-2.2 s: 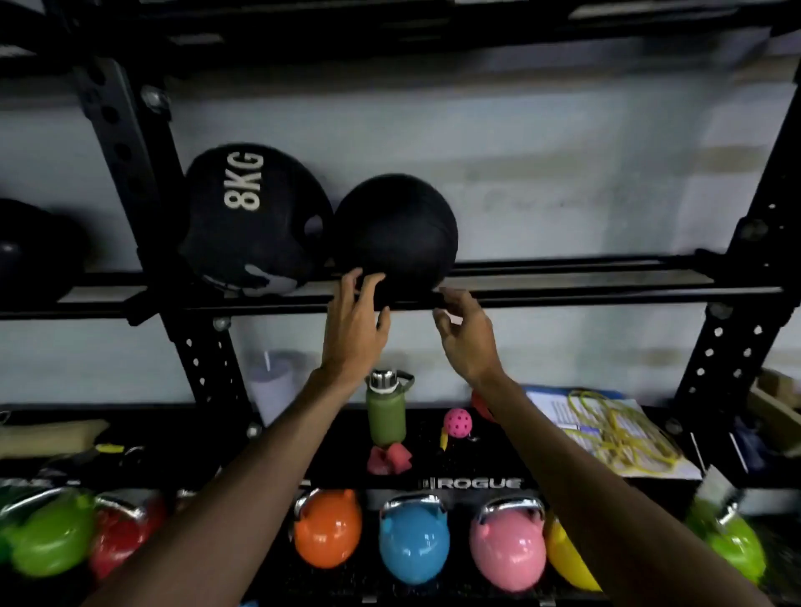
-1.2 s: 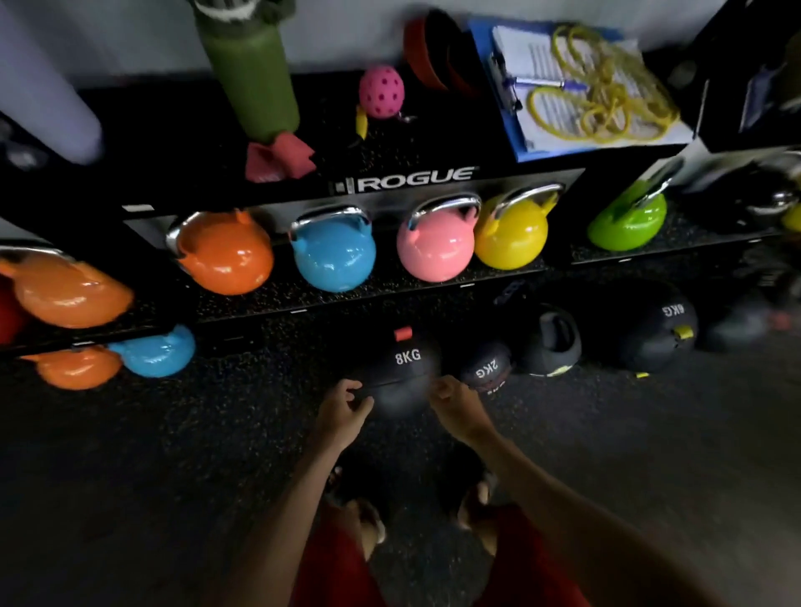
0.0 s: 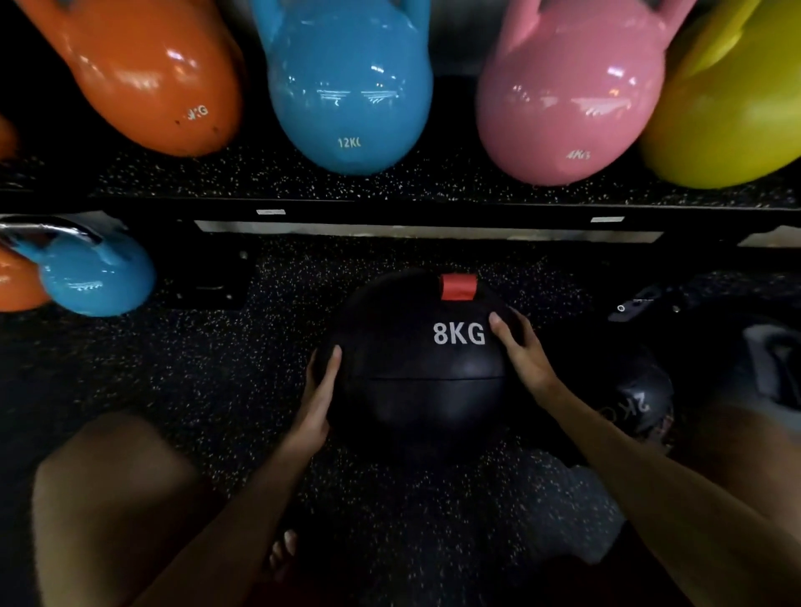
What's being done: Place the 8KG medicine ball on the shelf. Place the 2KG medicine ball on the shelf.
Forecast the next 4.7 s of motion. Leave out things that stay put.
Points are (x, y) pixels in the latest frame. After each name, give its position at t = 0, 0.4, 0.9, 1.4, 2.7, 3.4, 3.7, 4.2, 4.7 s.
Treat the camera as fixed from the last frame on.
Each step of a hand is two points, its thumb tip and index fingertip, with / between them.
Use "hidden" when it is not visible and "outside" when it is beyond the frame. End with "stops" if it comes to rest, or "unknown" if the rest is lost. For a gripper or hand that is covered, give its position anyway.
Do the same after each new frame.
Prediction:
black 8KG medicine ball with red tab: (423, 365) (419, 381) (441, 368) hidden hidden hidden hidden hidden hidden
left hand: (339, 348)/(329, 344) (329, 361)/(324, 362) (166, 276)/(211, 305) unknown
right hand: (489, 316)/(501, 309) (490, 325)/(498, 319) (758, 163)/(688, 194) unknown

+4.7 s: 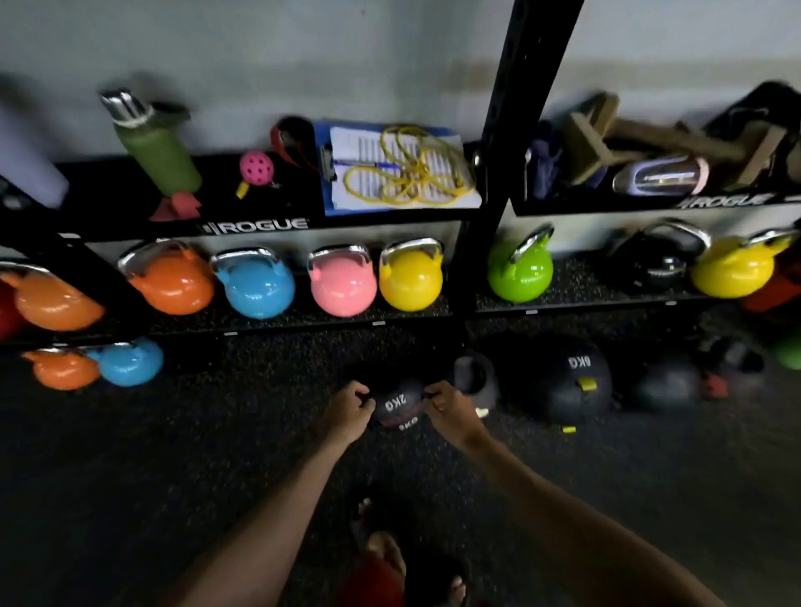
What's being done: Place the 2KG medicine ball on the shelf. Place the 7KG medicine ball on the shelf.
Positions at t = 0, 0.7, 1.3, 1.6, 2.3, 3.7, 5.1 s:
2KG medicine ball with red laces: (398, 403) (398, 403) (397, 395) (401, 397) (462, 327) outside outside
left hand: (371, 406)/(367, 400) (392, 407)/(373, 404) (385, 371)/(373, 369) (381, 377)/(372, 374) (415, 281)/(416, 282) outside (590, 202)/(588, 193)
right hand: (424, 404)/(426, 399) (422, 424)/(423, 430) (432, 396)/(413, 401) (434, 389)/(419, 395) (539, 312)/(512, 314) outside (628, 231)/(618, 230)

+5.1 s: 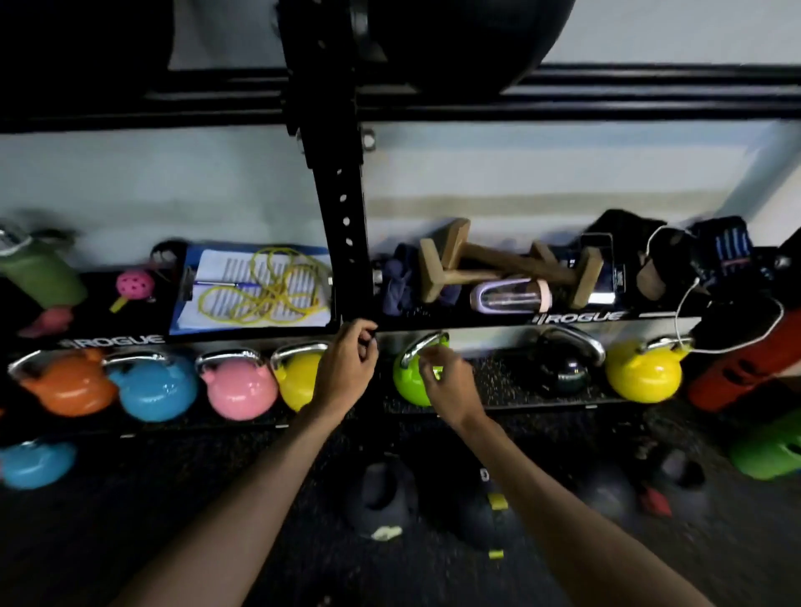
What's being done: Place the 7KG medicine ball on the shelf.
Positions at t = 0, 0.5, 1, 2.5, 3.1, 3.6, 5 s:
handled medicine ball with cream handprint: (380, 498) (380, 498) (380, 498) (389, 502) (383, 519) (386, 509) (639, 138)
left hand: (374, 340)/(377, 329) (345, 476)/(346, 471) (353, 500)/(347, 501) (363, 488)/(356, 487) (351, 512)/(353, 515) (352, 504)/(359, 506) (482, 117)/(486, 140)
right hand: (424, 365)/(419, 363) (391, 482)/(392, 484) (391, 501)/(402, 498) (423, 506)/(419, 509) (415, 516)/(413, 520) (419, 494)/(421, 495) (746, 122)/(795, 146)

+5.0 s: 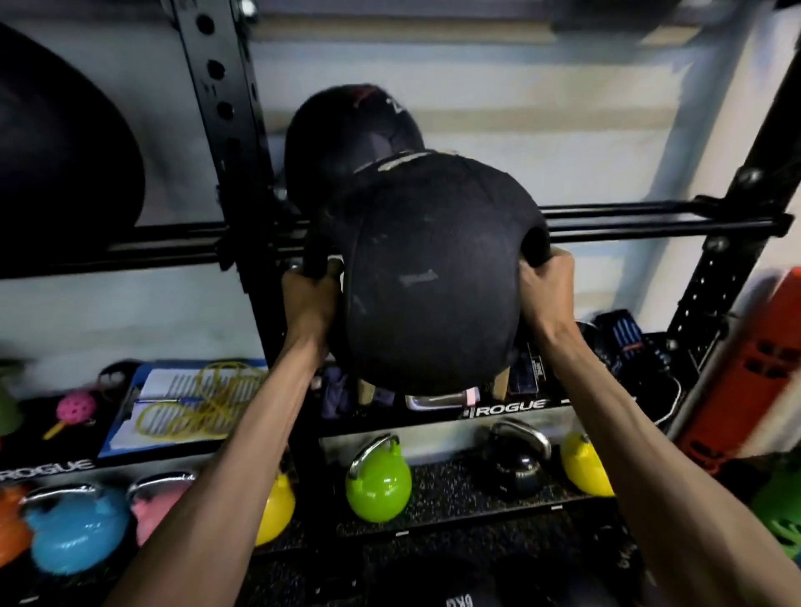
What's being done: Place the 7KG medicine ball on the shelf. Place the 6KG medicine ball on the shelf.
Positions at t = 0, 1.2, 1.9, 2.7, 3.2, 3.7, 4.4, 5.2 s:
handled medicine ball with cream handprint: (428, 272) (557, 155) (531, 145) (498, 155) (517, 150) stops
black 6KG medicine ball with yellow tabs: (432, 586) (432, 586) (432, 586) (432, 586) (432, 586) (432, 586) (432, 586) outside
left hand: (340, 261)/(343, 275) (465, 160)/(481, 162) (465, 150)/(450, 129) (442, 155)/(431, 120) (460, 245)/(459, 233) (473, 484)/(477, 480) outside outside
right hand: (513, 256)/(529, 271) (601, 151)/(629, 152) (565, 135)/(589, 139) (537, 152)/(524, 152) (575, 219)/(567, 211) (537, 504)/(529, 501) outside (505, 606)/(503, 601)

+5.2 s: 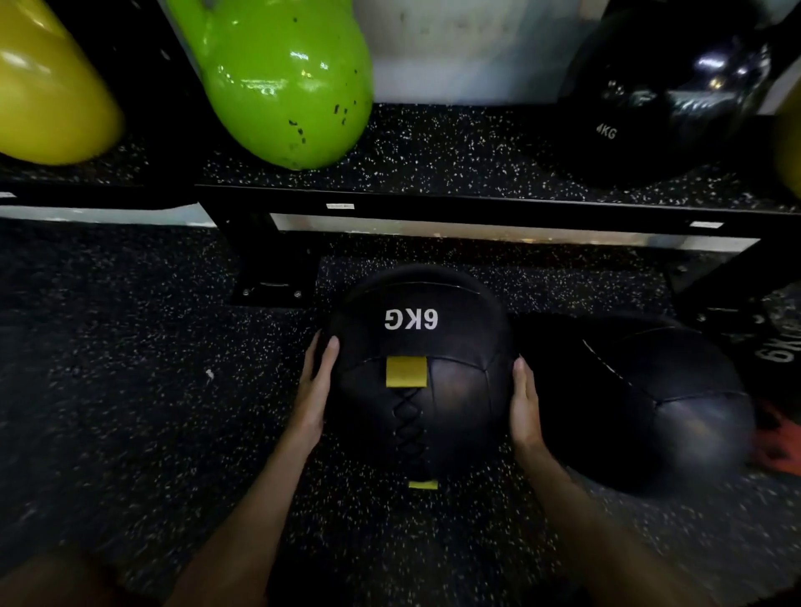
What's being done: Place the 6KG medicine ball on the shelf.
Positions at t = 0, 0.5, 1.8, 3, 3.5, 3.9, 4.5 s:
left hand: (339, 337)/(328, 328) (300, 304)/(294, 298) unknown
right hand: (516, 362)/(515, 356) (572, 363)/(557, 358) unknown

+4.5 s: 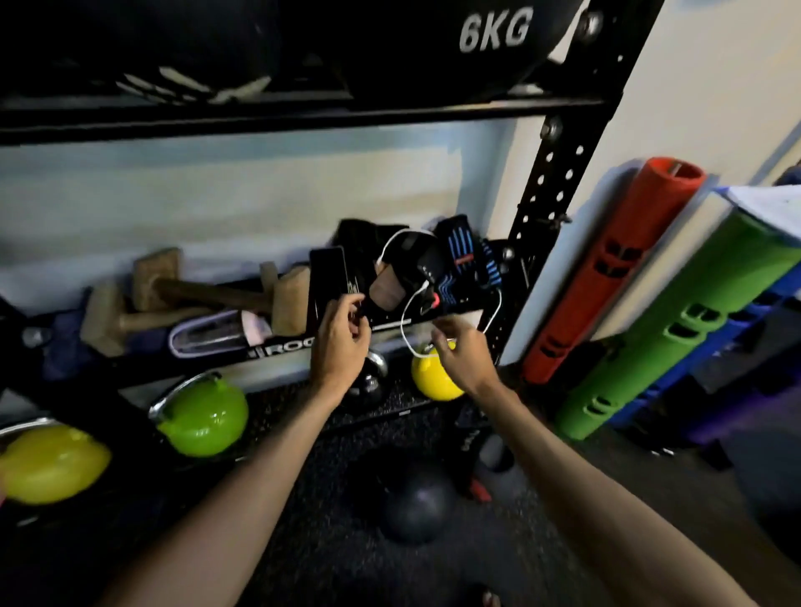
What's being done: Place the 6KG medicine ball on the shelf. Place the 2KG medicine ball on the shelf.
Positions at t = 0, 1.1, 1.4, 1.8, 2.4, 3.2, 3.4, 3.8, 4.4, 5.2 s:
plain black stitched medicine ball: (409, 497) (415, 492) (413, 486) (408, 487) (373, 469) (156, 346) outside hidden hidden hidden
left hand: (363, 324)/(363, 306) (390, 490)/(368, 489) (389, 472)/(369, 469) (379, 478)/(366, 473) (314, 463)/(301, 459) outside unknown
right hand: (436, 340)/(433, 335) (449, 486)/(456, 487) (447, 467)/(450, 465) (440, 462)/(440, 458) (422, 423)/(422, 417) (283, 271)/(318, 223) (5, 87)/outside unknown

